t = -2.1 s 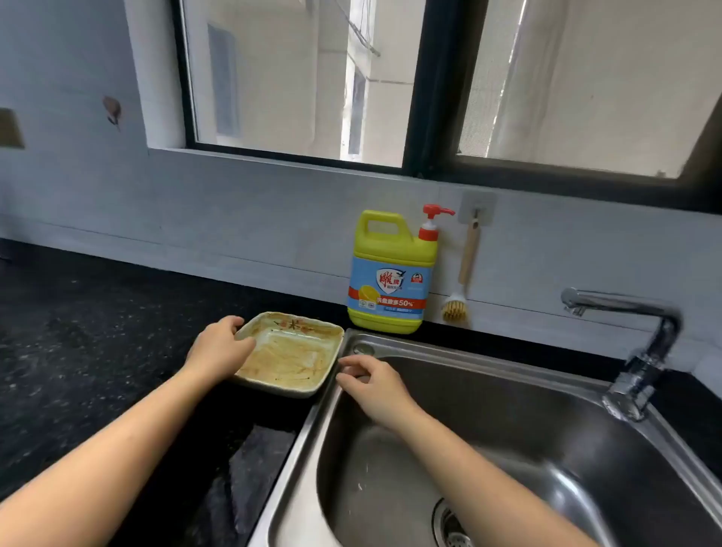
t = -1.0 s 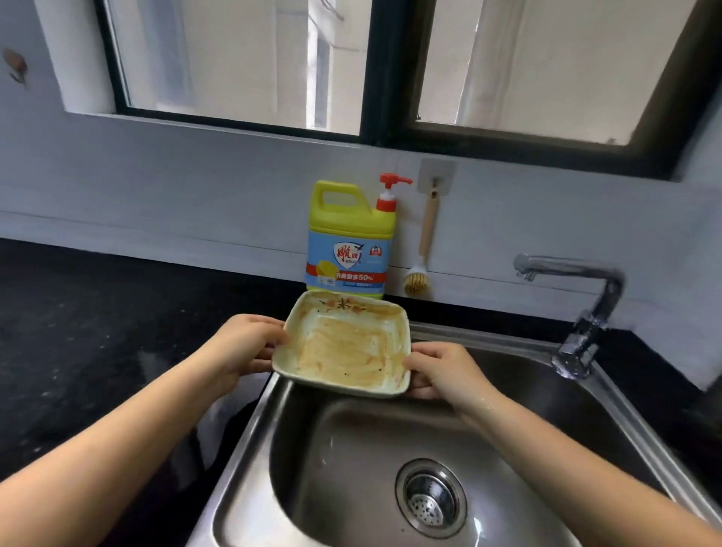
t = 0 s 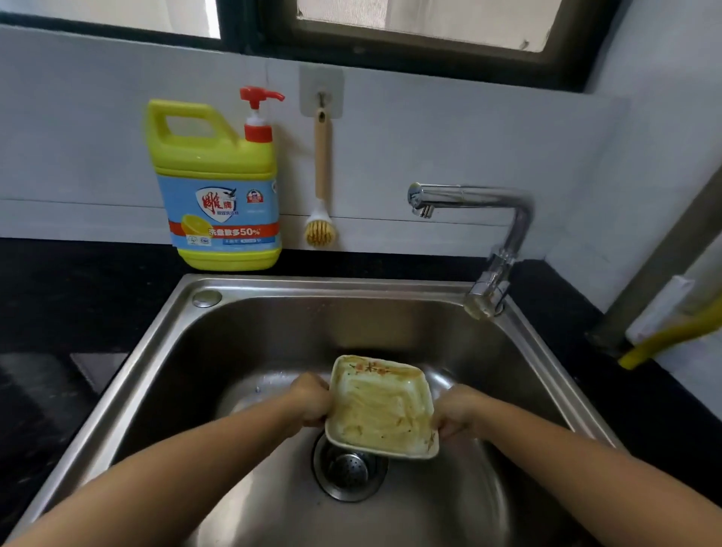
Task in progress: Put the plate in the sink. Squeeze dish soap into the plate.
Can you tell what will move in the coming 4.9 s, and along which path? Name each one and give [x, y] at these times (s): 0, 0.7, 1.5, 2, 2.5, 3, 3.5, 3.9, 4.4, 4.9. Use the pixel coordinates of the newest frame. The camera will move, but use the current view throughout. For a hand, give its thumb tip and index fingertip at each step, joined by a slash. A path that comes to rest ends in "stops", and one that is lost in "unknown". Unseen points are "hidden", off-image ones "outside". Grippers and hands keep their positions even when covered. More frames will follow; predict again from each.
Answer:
yellow dish soap bottle with red pump: [219, 192] [219, 192] [219, 192] [220, 199] [227, 246] [261, 387] [267, 421] [261, 436] [252, 438] [274, 392]
left hand: [324, 406]/[337, 406] [335, 403]/[333, 404] [239, 156]/[234, 153] [191, 122]/[186, 80] [212, 142]/[202, 101] [271, 294]/[277, 272] [303, 329]/[306, 326] [305, 331]/[309, 333] [294, 328]/[304, 321] [285, 296]/[302, 270]
right hand: [434, 432]/[432, 425] [426, 382]/[430, 391] [346, 289]/[348, 303] [335, 303]/[332, 307] [333, 302]/[326, 305] [359, 283]/[356, 281] [349, 326]/[345, 319] [350, 339]/[344, 331] [335, 346]/[331, 326] [339, 337]/[352, 299]

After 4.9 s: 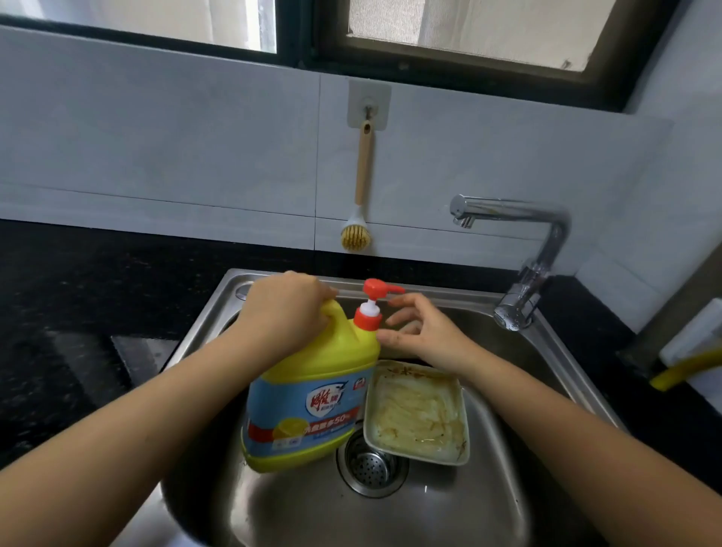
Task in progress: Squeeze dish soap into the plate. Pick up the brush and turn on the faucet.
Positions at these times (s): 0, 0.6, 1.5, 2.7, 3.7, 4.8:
yellow dish soap bottle with red pump: [310, 383] [321, 301] [283, 193] stops
dish brush with wooden handle: [361, 187] [361, 187] [361, 187] [363, 176] [379, 351] [396, 343]
left hand: [328, 294]/[342, 271] [311, 232]/[296, 170] [235, 124]/[196, 87] [319, 241]/[318, 234] [351, 345]/[357, 346] [424, 293]/[433, 300]
right hand: [375, 336]/[386, 301] [344, 312]/[357, 258] [301, 199]/[314, 170] [362, 166]/[367, 173] [411, 366]/[401, 314] [522, 274]/[530, 272]

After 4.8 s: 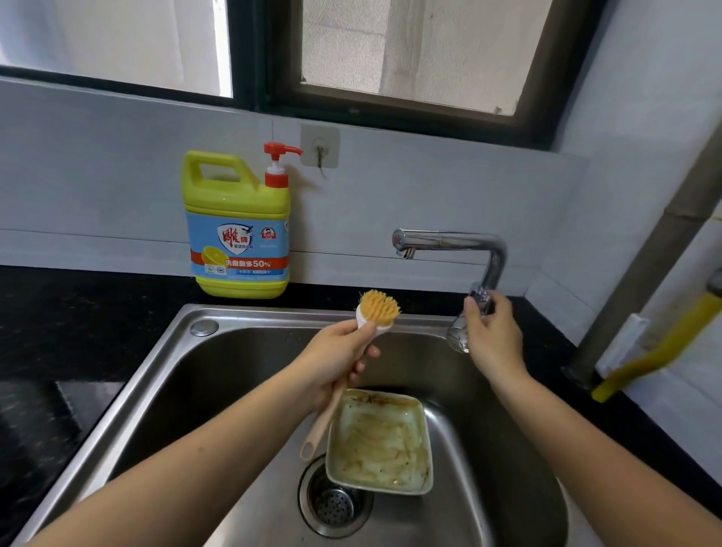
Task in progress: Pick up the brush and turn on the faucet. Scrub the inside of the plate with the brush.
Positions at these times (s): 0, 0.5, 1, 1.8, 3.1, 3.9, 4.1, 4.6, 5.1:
square pale green plate: [379, 442] [379, 442] [379, 442] [379, 442] [371, 447] [329, 404] [319, 387] [310, 385] [329, 398]
dish brush with wooden handle: [347, 372] [358, 355] [356, 355] [383, 416] [408, 403] [408, 362] [400, 377] [380, 386] [347, 368]
left hand: [375, 321]/[384, 328] [393, 301]/[399, 311] [388, 304]/[393, 314] [387, 360]/[398, 371] [326, 435]/[340, 437] [269, 422]/[289, 416] [260, 407]/[282, 396] [252, 415]/[272, 399] [274, 423]/[292, 411]
right hand: [467, 299]/[476, 296] [466, 303]/[466, 317] [467, 304]/[464, 316] [393, 363]/[396, 366] [405, 411]/[396, 371] [442, 393]/[403, 371] [425, 411]/[383, 386] [385, 396]/[348, 372] [340, 370]/[322, 359]

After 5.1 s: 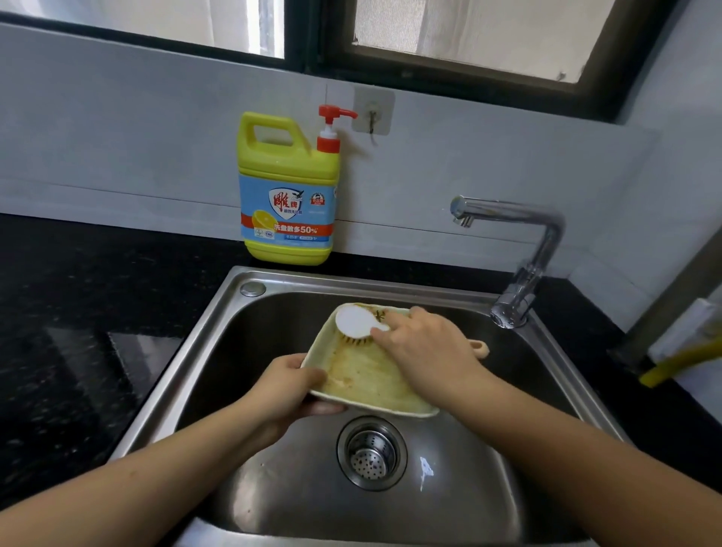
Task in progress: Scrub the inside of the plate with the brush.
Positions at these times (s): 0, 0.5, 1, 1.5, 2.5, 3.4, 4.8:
square pale green plate: [370, 363] [373, 374] [371, 368] [364, 367] [358, 359] [351, 351] [361, 353]
dish brush with wooden handle: [397, 333] [397, 343] [405, 315] [393, 326] [397, 340] [431, 344] [391, 327]
left hand: [323, 380]/[340, 371] [327, 384]/[345, 380] [323, 380]/[344, 374] [318, 381]/[337, 372] [311, 375]/[336, 365] [300, 370]/[323, 361] [313, 366]/[335, 348]
right hand: [389, 335]/[371, 323] [395, 338]/[372, 330] [396, 312]/[382, 303] [386, 325]/[368, 315] [392, 341]/[371, 327] [419, 344]/[407, 336] [380, 318]/[360, 297]

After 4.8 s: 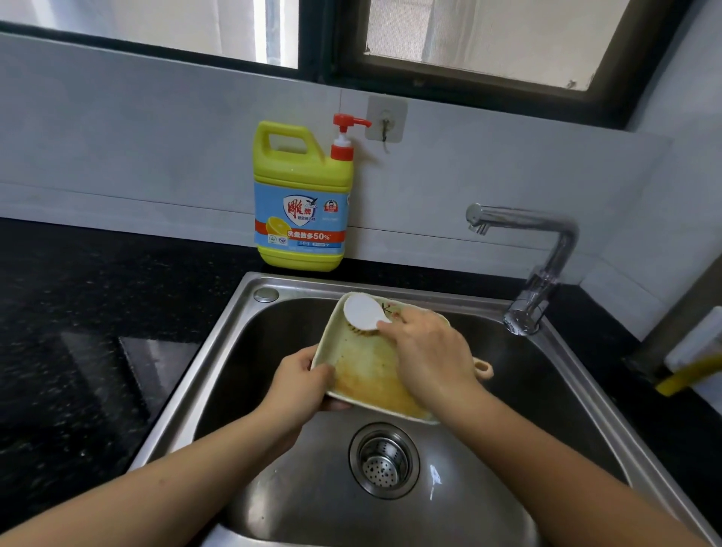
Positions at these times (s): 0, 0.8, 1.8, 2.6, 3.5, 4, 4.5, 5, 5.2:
square pale green plate: [378, 360] [384, 342] [393, 351] [386, 343] [370, 371] [368, 367] [357, 354] [373, 361] [374, 369]
dish brush with wooden handle: [406, 334] [392, 364] [399, 362] [429, 329] [407, 346] [405, 344] [395, 356] [436, 333] [389, 330]
left hand: [328, 372]/[350, 354] [334, 372]/[350, 351] [342, 376]/[357, 358] [355, 389]/[351, 345] [328, 374]/[334, 353] [333, 376]/[329, 345] [310, 335]/[325, 339] [331, 368]/[334, 345] [336, 374]/[342, 354]
right hand: [395, 324]/[374, 303] [382, 386]/[364, 364] [381, 368]/[365, 354] [440, 351]/[425, 294] [402, 343]/[381, 321] [396, 338]/[374, 315] [374, 350]/[358, 333] [436, 352]/[413, 321] [388, 330]/[368, 316]

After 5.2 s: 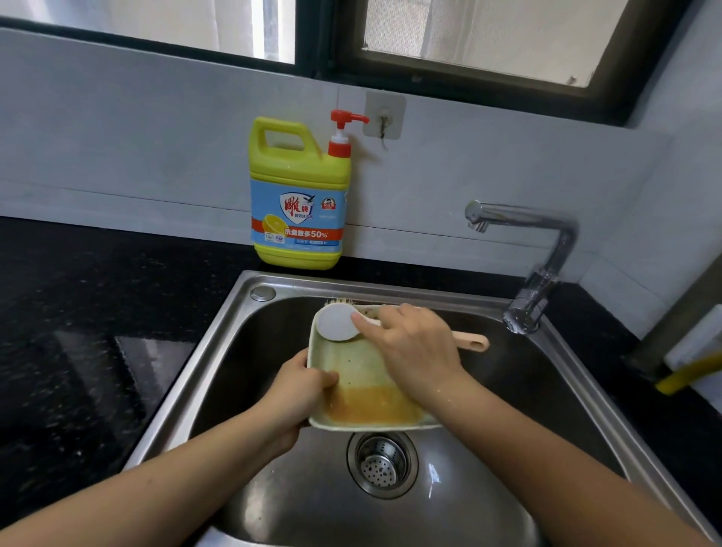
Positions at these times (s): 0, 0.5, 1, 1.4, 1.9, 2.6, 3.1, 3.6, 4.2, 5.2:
square pale green plate: [372, 369] [366, 364] [377, 375] [373, 361] [371, 362] [368, 361] [361, 361] [353, 353] [352, 361] [360, 372]
dish brush with wooden handle: [387, 329] [380, 336] [396, 334] [457, 329] [439, 331] [449, 342] [435, 344] [425, 333] [413, 357] [431, 341]
left hand: [333, 374]/[340, 353] [331, 373]/[336, 353] [336, 373]/[343, 353] [324, 368]/[337, 344] [321, 366]/[332, 343] [317, 368]/[333, 332] [311, 368]/[324, 326] [304, 364]/[322, 333] [308, 371]/[327, 339] [310, 375]/[320, 342]
right hand: [386, 329]/[366, 315] [376, 343]/[359, 329] [395, 333]/[375, 322] [465, 346]/[434, 321] [444, 348]/[416, 322] [439, 340]/[427, 324] [420, 338]/[414, 328] [423, 362]/[411, 340] [400, 349]/[388, 328] [427, 366]/[425, 354]

